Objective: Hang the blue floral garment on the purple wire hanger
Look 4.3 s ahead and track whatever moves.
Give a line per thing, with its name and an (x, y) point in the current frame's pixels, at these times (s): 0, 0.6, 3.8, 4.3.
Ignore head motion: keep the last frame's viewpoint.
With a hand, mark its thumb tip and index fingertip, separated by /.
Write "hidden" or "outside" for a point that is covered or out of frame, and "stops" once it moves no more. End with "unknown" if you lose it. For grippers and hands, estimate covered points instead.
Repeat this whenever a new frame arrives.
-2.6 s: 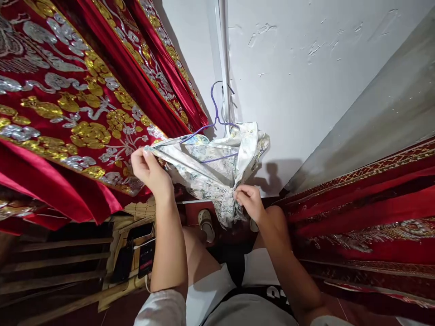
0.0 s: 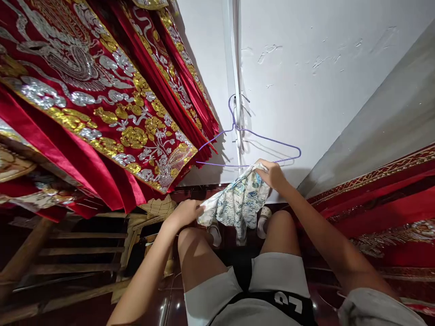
blue floral garment: (238, 199) (239, 188) (222, 188) (227, 184)
left hand: (207, 206)/(201, 209) (199, 166)/(198, 172) (209, 202)/(215, 196) (231, 216)/(228, 208)
right hand: (256, 171)/(258, 173) (261, 168)/(271, 172) (292, 151)/(290, 162) (272, 198)/(268, 207)

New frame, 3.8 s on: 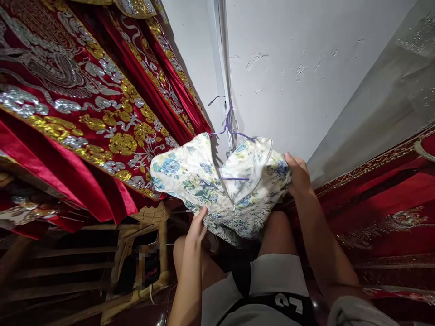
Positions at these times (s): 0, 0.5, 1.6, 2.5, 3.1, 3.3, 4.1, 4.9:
blue floral garment: (217, 190) (222, 186) (239, 181) (240, 185) (234, 174) (243, 175) (241, 218) (237, 208)
purple wire hanger: (228, 149) (240, 145) stops
left hand: (205, 205)/(210, 199) (228, 218)/(225, 210) (241, 215)/(242, 220) (237, 162)/(237, 161) unknown
right hand: (283, 151)/(282, 162) (267, 198)/(263, 207) (245, 178)/(247, 187) (240, 165)/(242, 178) (240, 199)/(244, 210) (246, 202)/(249, 213) (235, 196)/(233, 203) (247, 174)/(241, 170)

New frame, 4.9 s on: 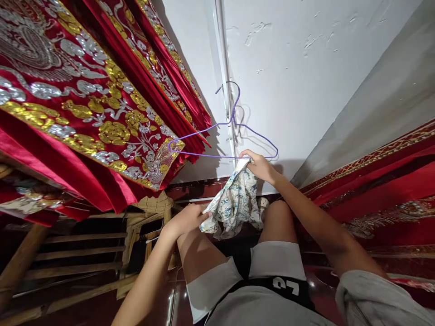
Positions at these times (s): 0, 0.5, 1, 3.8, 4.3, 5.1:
blue floral garment: (237, 199) (229, 180) (220, 182) hidden (217, 188) (230, 178)
purple wire hanger: (228, 139) (239, 140) hidden hidden hidden (224, 139)
left hand: (212, 211)/(202, 220) (193, 166)/(192, 173) unknown
right hand: (247, 165)/(241, 161) (259, 162)/(257, 162) (253, 166)/(251, 166) (269, 201)/(254, 204) (254, 201)/(248, 208) (242, 202)/(244, 213)

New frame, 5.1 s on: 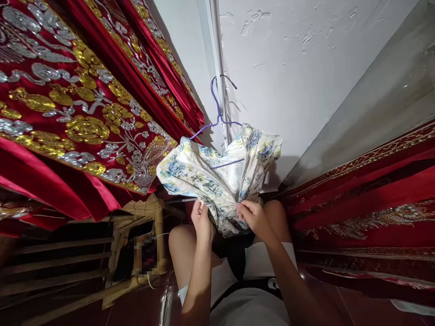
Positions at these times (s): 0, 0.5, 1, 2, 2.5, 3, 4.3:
blue floral garment: (224, 179) (235, 166) (230, 171) (235, 174) (245, 208) (235, 197) (224, 196)
purple wire hanger: (221, 140) (221, 140) (221, 140) (221, 140) (221, 140) (221, 140) (236, 143)
left hand: (205, 202)/(204, 200) (236, 208)/(238, 213) (237, 191)/(241, 186) (189, 185)/(197, 183) (239, 198)/(245, 201) (209, 208)/(205, 217) (191, 152)/(195, 147)
right hand: (237, 204)/(239, 216) (234, 188)/(236, 200) (231, 140)/(233, 153) (233, 204)/(237, 216) (243, 188)/(228, 203) unknown

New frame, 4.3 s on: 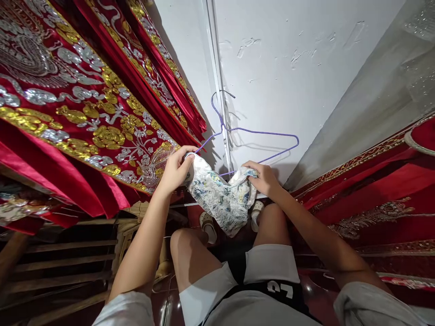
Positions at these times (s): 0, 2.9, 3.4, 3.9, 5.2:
blue floral garment: (224, 197) hidden (220, 183) (218, 180) (228, 175)
purple wire hanger: (235, 148) hidden (228, 142) stops
right hand: (251, 177)/(242, 171) (243, 203)/(235, 207) (240, 195)/(245, 207) (232, 206)/(234, 219) (230, 163)/(229, 175)

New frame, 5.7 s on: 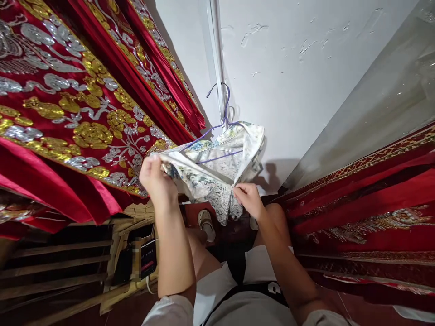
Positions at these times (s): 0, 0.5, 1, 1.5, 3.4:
blue floral garment: (217, 170) (240, 183) (234, 233) (228, 202) (230, 185)
purple wire hanger: (223, 139) (223, 139) (223, 139) (223, 139) (233, 142)
left hand: (157, 157)/(162, 162) (199, 194)/(201, 196) (228, 207)/(234, 201) (206, 219)/(194, 234) (164, 137)/(178, 158)
right hand: (233, 190)/(236, 200) (240, 208)/(243, 217) (225, 219)/(223, 222) (231, 159)/(226, 154) (276, 152)/(281, 152)

